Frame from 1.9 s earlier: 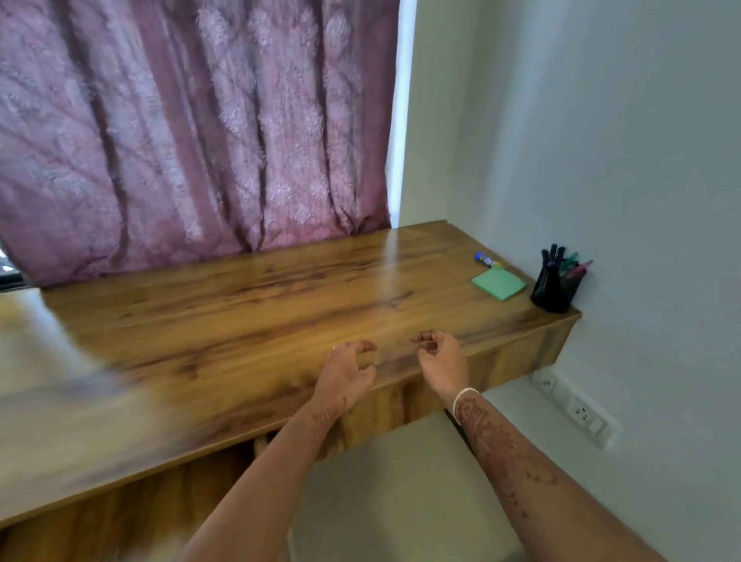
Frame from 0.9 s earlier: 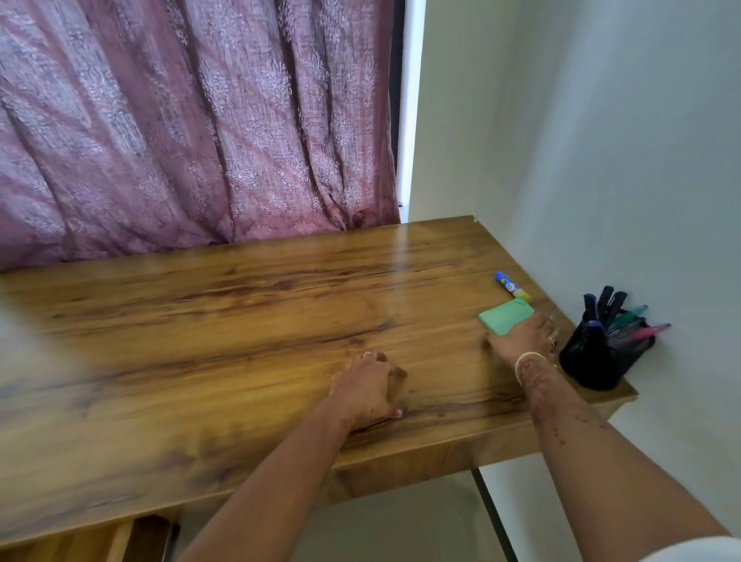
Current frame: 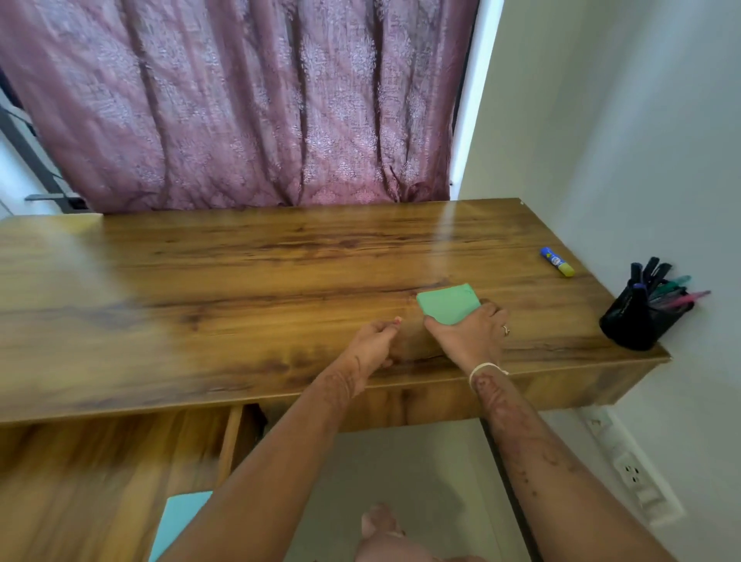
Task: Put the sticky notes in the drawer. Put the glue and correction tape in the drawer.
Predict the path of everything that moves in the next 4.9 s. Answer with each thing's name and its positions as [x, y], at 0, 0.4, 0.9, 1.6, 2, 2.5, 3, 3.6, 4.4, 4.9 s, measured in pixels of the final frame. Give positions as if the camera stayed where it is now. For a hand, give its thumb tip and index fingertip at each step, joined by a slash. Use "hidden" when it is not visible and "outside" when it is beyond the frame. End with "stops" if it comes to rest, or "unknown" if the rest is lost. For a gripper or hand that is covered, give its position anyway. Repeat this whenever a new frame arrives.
green sticky note pad: [449, 306] [274, 354] [130, 502] [174, 532] [192, 526] [202, 527] [188, 537] [199, 527] stops
left hand: [401, 317]/[404, 329] [255, 365]/[268, 361] [90, 506]/[106, 491] [137, 530]/[141, 512] [151, 525]/[152, 512] [157, 557]/[166, 524] outside/[151, 527] outside outside outside
right hand: [423, 320]/[480, 310] [230, 380]/[307, 350] [145, 502]/[163, 468] [212, 518]/[185, 503] [213, 511]/[198, 500] [211, 508]/[200, 498] [204, 516]/[194, 499] outside outside [3, 324]/[15, 311]

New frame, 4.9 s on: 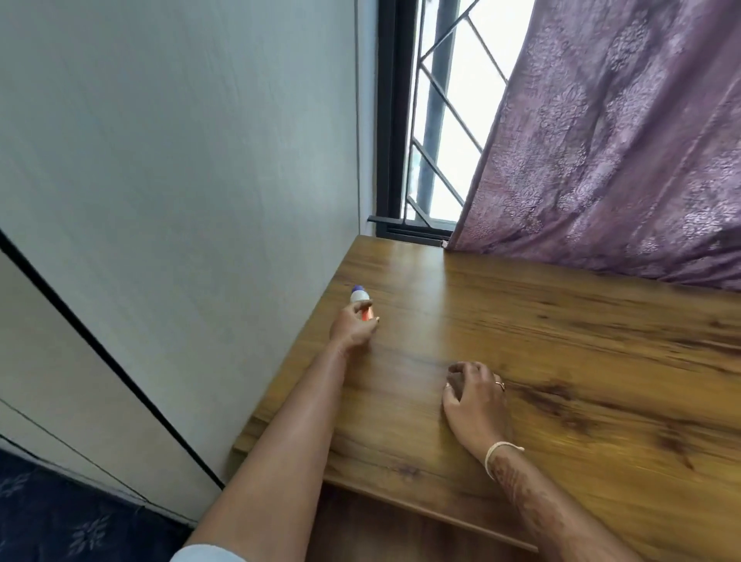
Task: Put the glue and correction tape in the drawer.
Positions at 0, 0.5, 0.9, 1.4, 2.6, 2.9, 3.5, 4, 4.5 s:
white and orange glue bottle: [361, 304] [632, 451] outside outside outside outside outside outside outside
left hand: [377, 320]/[372, 303] [633, 468]/[637, 464] outside outside outside outside outside outside outside
right hand: [450, 383]/[452, 368] [696, 484]/[696, 452] outside outside outside outside outside outside outside

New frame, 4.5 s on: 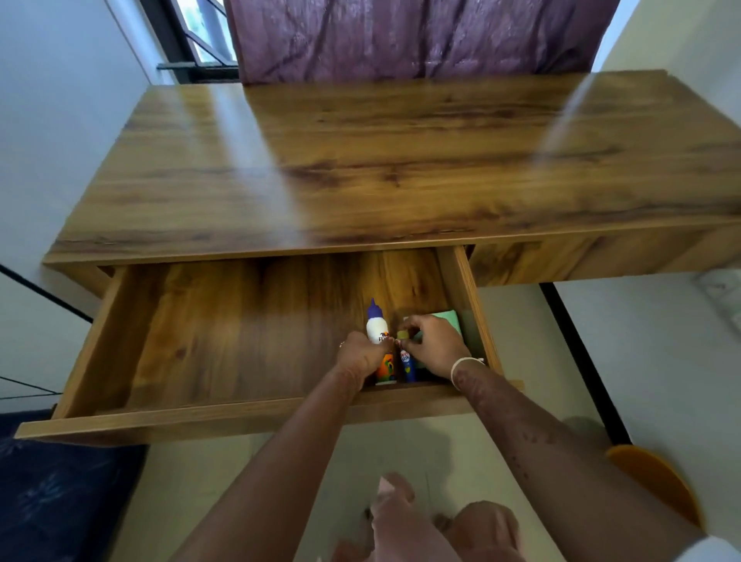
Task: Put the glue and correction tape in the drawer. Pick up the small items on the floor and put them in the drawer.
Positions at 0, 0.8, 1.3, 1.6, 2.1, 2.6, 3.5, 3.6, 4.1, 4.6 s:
left hand: [396, 336]/[372, 342] [382, 345]/[364, 342] [433, 313]/[422, 307] [530, 332]/[532, 323] outside outside outside outside outside outside
right hand: [400, 339]/[400, 326] [424, 328]/[410, 314] [496, 315]/[486, 306] [608, 376]/[599, 357] outside outside outside outside outside outside

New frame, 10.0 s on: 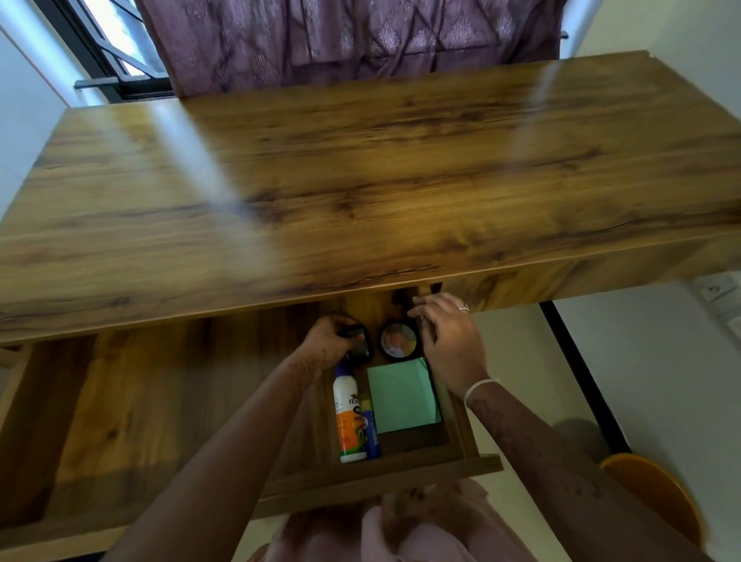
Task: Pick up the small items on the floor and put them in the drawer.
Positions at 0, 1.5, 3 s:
black earbud case: [355, 344] [336, 402] hidden
wooden desk drawer: [214, 417] [226, 411] [280, 322]
left hand: [358, 340]/[352, 326] [257, 522]/[250, 509] [240, 329]/[243, 304]
right hand: [427, 321]/[412, 316] [329, 505]/[338, 481] [333, 308]/[334, 276]

